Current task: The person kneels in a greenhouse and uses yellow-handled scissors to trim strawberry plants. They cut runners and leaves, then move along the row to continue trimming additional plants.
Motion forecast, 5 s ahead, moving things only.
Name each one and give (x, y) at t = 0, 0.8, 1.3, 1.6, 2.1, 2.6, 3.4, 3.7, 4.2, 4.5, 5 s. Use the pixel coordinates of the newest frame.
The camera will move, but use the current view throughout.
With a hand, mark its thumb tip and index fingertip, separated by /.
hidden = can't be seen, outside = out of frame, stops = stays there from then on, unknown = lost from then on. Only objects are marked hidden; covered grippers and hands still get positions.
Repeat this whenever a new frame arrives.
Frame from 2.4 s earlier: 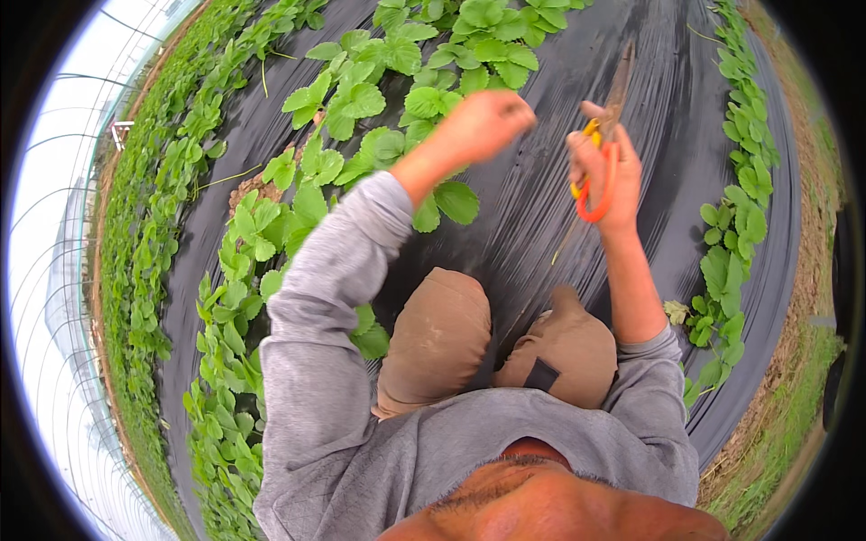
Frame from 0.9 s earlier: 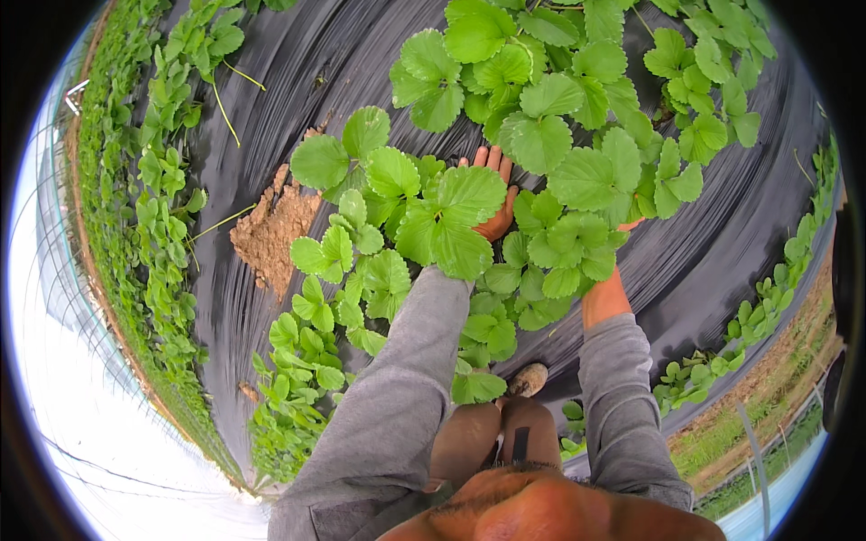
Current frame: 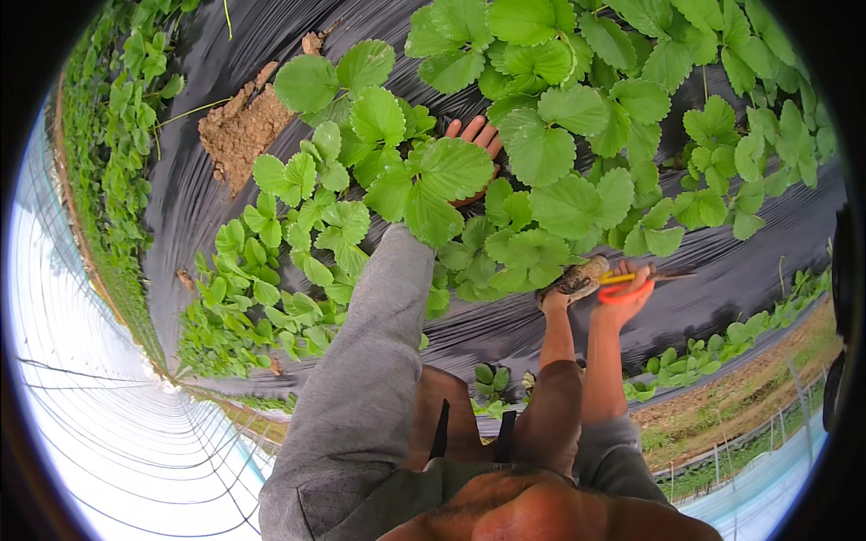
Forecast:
yellow and orange handled scissors: (631, 283) (463, 110) (508, 121) (517, 123) (549, 118) (630, 102) (603, 95) (604, 84) (606, 128) (612, 134) (598, 156)
left hand: (490, 168)/(499, 139) (489, 151)/(499, 128) (480, 140)/(495, 123) (495, 154)/(500, 128) (487, 149)/(488, 122) (489, 168)/(496, 140) (487, 168)/(489, 145) (486, 168)/(494, 140) (486, 167)/(490, 145) stops
right hand: (648, 270)/(649, 263) (445, 78)/(446, 101) (514, 76)/(489, 100) (507, 79)/(490, 101) (538, 77)/(516, 99) (591, 73)/(619, 86) (570, 87)/(601, 90) (570, 75)/(597, 85) (580, 115)/(617, 123) (589, 120)/(621, 132) (574, 144)/(606, 158)

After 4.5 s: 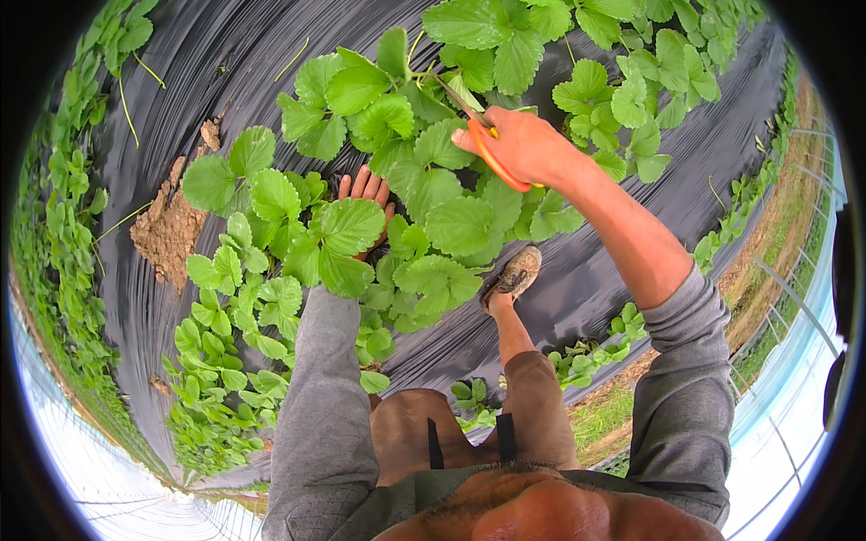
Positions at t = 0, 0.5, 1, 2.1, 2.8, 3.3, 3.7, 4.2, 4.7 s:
yellow and orange handled scissors: (484, 139) (476, 164) (457, 139) (442, 140) (574, 99) (601, 99) (555, 104) (565, 83) (574, 71)
right hand: (455, 136)/(496, 132) (447, 164)/(488, 162) (423, 136)/(467, 138) (415, 129)/(451, 147) (540, 67)/(536, 81) (584, 57)/(568, 81) (526, 72)/(534, 97) (535, 41)/(544, 67) (553, 31)/(552, 64)

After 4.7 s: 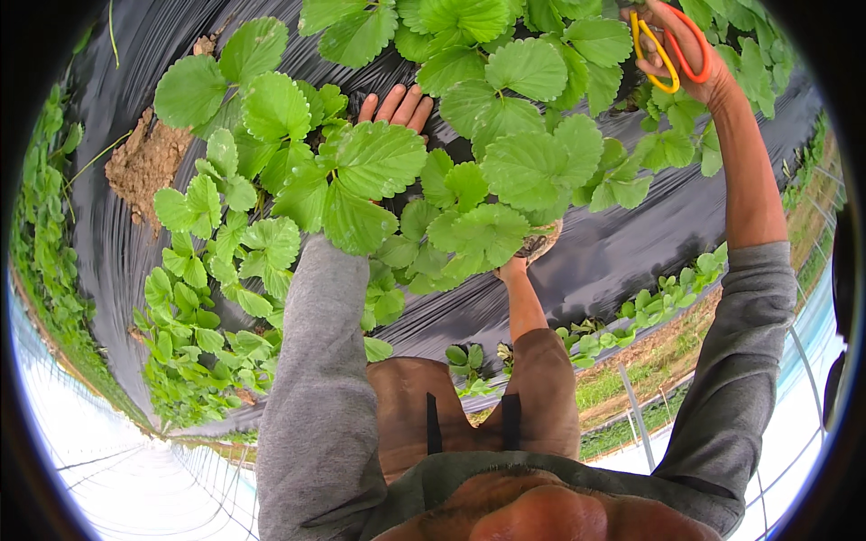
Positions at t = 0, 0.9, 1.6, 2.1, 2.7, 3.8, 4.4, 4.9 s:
yellow and orange handled scissors: (663, 41) (693, 78) (642, 47) (644, 50) (646, 81) (679, 127) (675, 113) (754, 259)
left hand: (420, 139)/(429, 103) (416, 140)/(427, 105) (387, 145)/(387, 118) (381, 153)/(366, 114) (371, 145)/(367, 114) (407, 150)/(407, 124) (398, 143)/(400, 117) (395, 139)/(396, 114)
right hand: outside/(638, 26) (683, 51)/(654, 53) (657, 11)/(629, 25) (665, 18)/(636, 25) (669, 57)/(630, 51) (695, 96)/(650, 106) (688, 87)/(652, 85) (786, 245)/(734, 217)

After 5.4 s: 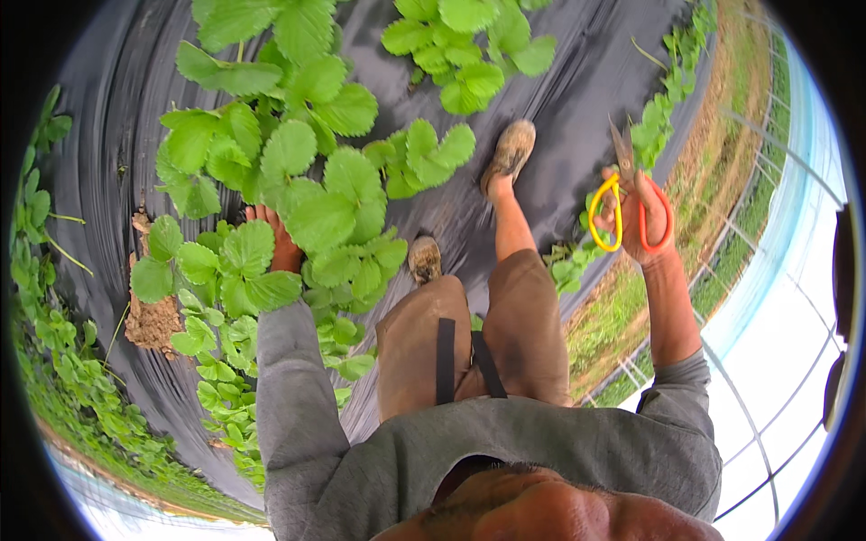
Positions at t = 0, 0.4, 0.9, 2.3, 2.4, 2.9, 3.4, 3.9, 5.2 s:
yellow and orange handled scissors: (628, 193) (620, 110) (610, 44) (560, 33) (552, 31) (523, 20) (512, 11) outside (647, 77)
left hand: (293, 216)/(278, 196) (290, 222)/(274, 205) (280, 212)/(269, 193) (548, 81)/(554, 67) (544, 43)/(543, 35) outside outside outside (568, 124)/(569, 109)
right hand: (641, 168)/(602, 173) (620, 88)/(595, 94) (617, 32)/(585, 27) (562, 20)/(547, 23) (557, 20)/(538, 22) (524, 6)/(513, 21) outside/(497, 9) outside (661, 68)/(652, 67)

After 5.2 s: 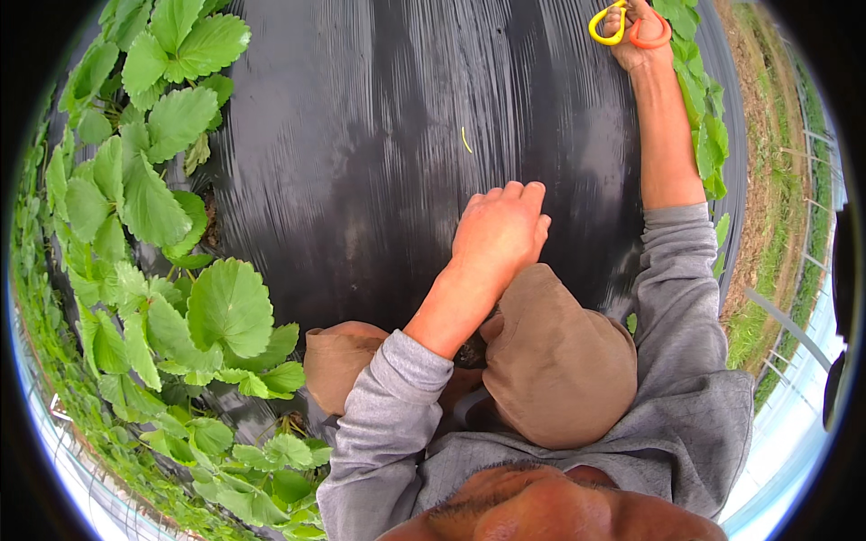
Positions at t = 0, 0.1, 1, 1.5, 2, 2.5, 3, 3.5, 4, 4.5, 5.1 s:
yellow and orange handled scissors: (628, 23) (634, 24) (649, 32) (653, 31) (651, 24) (650, 26) (514, 97) (474, 163) (476, 186) (479, 188) (485, 188)
left hand: (541, 221)/(533, 188) (546, 224)/(537, 197) (545, 230)/(535, 205) (543, 230)/(534, 204) (543, 231)/(535, 207) (541, 230)/(533, 203) (486, 151)/(466, 123) (475, 124)/(489, 136) (462, 130)/(495, 145) (467, 129)/(494, 145) (475, 129)/(493, 144)
right hand: outside/(620, 1) outside/(625, 3) (641, 0)/(631, 13) (655, 0)/(638, 10) outside/(641, 4) outside/(637, 7) (501, 71)/(495, 86) (464, 174)/(462, 157) (694, 144)/(685, 144) (683, 173)/(684, 172) (677, 170)/(674, 174)

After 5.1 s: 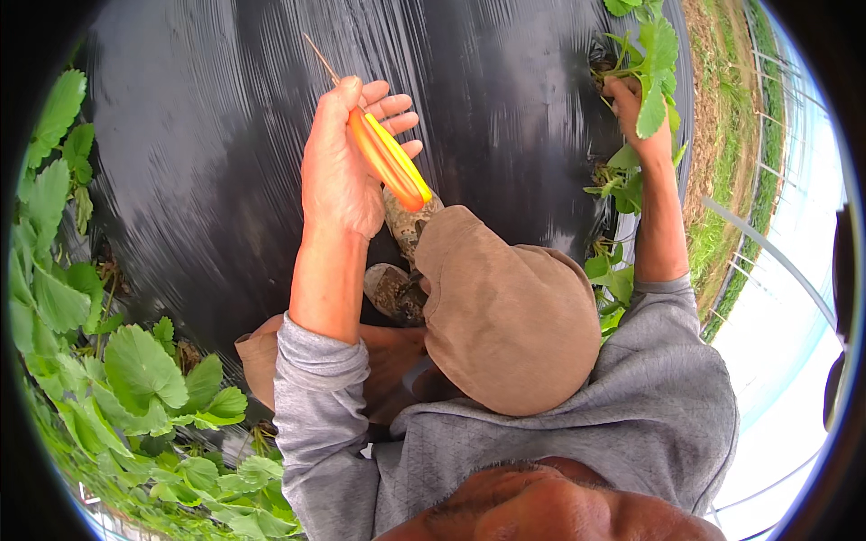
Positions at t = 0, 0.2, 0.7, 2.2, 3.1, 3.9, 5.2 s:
long green strawberry runner: hidden hidden hidden (620, 99) (491, 73) stops
right hand: (613, 83)/(610, 88) (626, 86)/(609, 82) (643, 79)/(630, 73) (676, 65)/(648, 51) (592, 98)/(579, 98) (613, 70)/(618, 79) (633, 97)/(622, 87)

